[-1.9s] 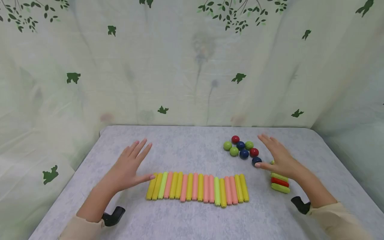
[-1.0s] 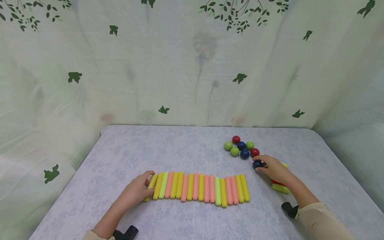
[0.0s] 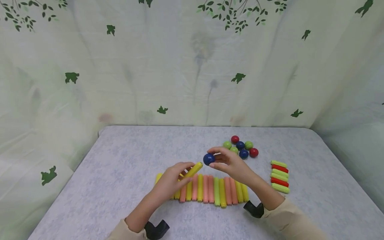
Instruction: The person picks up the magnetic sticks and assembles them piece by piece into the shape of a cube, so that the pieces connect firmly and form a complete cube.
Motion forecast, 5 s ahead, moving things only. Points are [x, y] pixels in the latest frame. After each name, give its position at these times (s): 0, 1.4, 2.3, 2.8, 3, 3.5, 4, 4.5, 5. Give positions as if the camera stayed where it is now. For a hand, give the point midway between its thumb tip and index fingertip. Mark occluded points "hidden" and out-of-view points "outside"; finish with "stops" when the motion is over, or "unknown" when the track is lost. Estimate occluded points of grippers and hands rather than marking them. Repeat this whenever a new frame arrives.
long yellow magnetic stick: [191, 173] [181, 168] [177, 167] [177, 171] [179, 179] [179, 195] [172, 185] stops
blue magnetic ball: [209, 159] [177, 147] [172, 147] [177, 154] [182, 159] [183, 171] [172, 164] stops
long yellow magnetic stick: [245, 191] [245, 191] [245, 188] [234, 165] [221, 163] [204, 172] [194, 161] stops
blue magnetic ball: [244, 154] [244, 154] [244, 154] [244, 154] [244, 154] [244, 154] [242, 154] [241, 155] [216, 161]
left hand: [188, 172] [173, 152] [169, 150] [173, 156] [179, 160] [187, 169] [178, 162] stops
right hand: [203, 159] [235, 152] [234, 180] [225, 161] [213, 162] [197, 170] [231, 152] [232, 154] [210, 161]

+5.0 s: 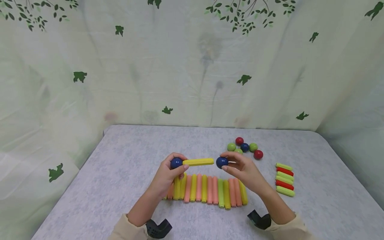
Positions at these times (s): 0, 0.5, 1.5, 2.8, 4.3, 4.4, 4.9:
long yellow magnetic stick: [176, 183] [176, 183] [177, 183] [209, 166] stops
blue magnetic ball: [176, 163] [174, 162] [171, 161] [193, 160] [194, 165] stops
long yellow magnetic stick: [198, 162] [196, 160] [193, 156] [198, 147] [195, 151] stops
blue magnetic ball: [222, 162] [217, 158] [214, 152] [204, 132] [195, 133] stops
long yellow magnetic stick: [243, 192] [243, 192] [232, 173] [218, 136] [212, 134] stops
green magnetic ball: [232, 147] [232, 147] [232, 147] [232, 147] [230, 147] [230, 143] [226, 136]
left hand: [182, 163] [180, 160] [177, 157] [192, 158] [194, 131] stops
right hand: [216, 162] [224, 166] [223, 172] [210, 136] [222, 145] [222, 142] [221, 134]

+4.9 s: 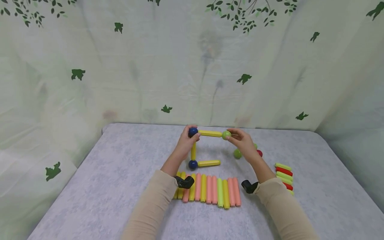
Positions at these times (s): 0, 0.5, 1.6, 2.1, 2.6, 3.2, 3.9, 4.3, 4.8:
long yellow magnetic stick: [209, 163] [211, 165] [212, 168] [213, 166] [213, 168] [213, 168] [213, 170] [213, 170] [212, 166]
blue magnetic ball: [193, 132] [196, 132] [196, 141] [196, 141] [196, 141] [196, 141] [196, 142] [196, 142] [198, 139]
long yellow magnetic stick: [211, 133] [212, 135] [211, 144] [211, 144] [211, 144] [211, 144] [211, 144] [210, 143] [211, 140]
green magnetic ball: [226, 135] [227, 137] [225, 146] [225, 146] [225, 146] [225, 146] [225, 146] [225, 144] [226, 142]
green magnetic ball: [238, 154] [238, 154] [239, 156] [230, 163] [229, 169] [229, 169] [229, 171] [229, 171] [229, 168]
long pink magnetic stick: [236, 192] [236, 192] [236, 192] [236, 192] [236, 192] [240, 165] [229, 155] stops
left hand: [193, 129] [190, 134] [200, 166] [201, 165] [201, 167] [194, 158] stops
right hand: [221, 134] [221, 135] [228, 156] [221, 162] [230, 177] [232, 158] [223, 147] [221, 146] [222, 143]

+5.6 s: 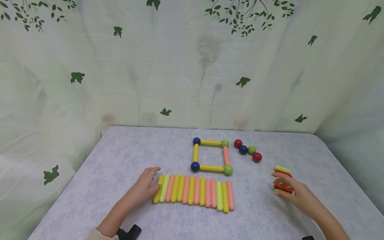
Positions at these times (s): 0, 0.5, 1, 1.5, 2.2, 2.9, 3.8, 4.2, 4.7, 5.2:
long yellow magnetic stick: [158, 189] [155, 191] [163, 163] [184, 150] [210, 148] [206, 154] [209, 146] [207, 148] stops
short light green magnetic stick: [283, 193] [281, 196] [251, 167] [227, 159] [223, 162] [222, 161] stops
left hand: [156, 176] [156, 184] [159, 157] [179, 144] [202, 143] [203, 152] [195, 148] [194, 156] [194, 156] [178, 155]
right hand: [265, 182] [271, 197] [242, 166] [220, 157] [213, 161] [214, 161] [207, 148] [205, 151] [204, 152] [233, 148]

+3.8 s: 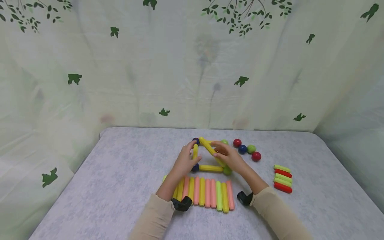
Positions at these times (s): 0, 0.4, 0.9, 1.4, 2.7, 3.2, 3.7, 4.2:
long light green magnetic stick: [165, 179] [165, 179] [165, 179] [165, 179] [189, 154] [193, 156] stops
red magnetic ball: [256, 157] [256, 157] [256, 157] hidden [240, 143] [210, 140] [195, 144] [194, 144]
left hand: [194, 148] [193, 156] [193, 156] [177, 155] [184, 150] [190, 150] [191, 146] [191, 146]
right hand: [206, 148] [204, 151] [204, 152] [232, 147] [232, 142] [204, 140] [192, 145] [221, 173]

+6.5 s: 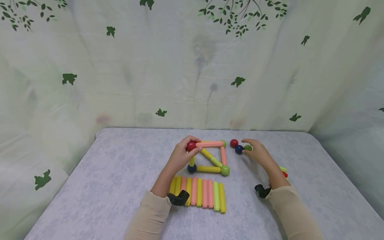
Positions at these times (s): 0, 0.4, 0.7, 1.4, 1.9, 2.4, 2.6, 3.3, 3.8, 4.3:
green magnetic ball: [248, 149] [247, 147] [235, 144] [228, 145] stops
long yellow magnetic stick: [222, 198] [222, 198] [222, 198] [222, 198] [222, 198] [227, 168] [227, 160] stops
left hand: [196, 146] [195, 146] [195, 146] [196, 146] [195, 147] [195, 146] [194, 146] [188, 145] [185, 144] [167, 177]
right hand: [236, 146] [238, 145] [228, 142] [224, 161] [212, 190] [219, 163] [219, 156] [221, 151] [228, 151] [261, 175]

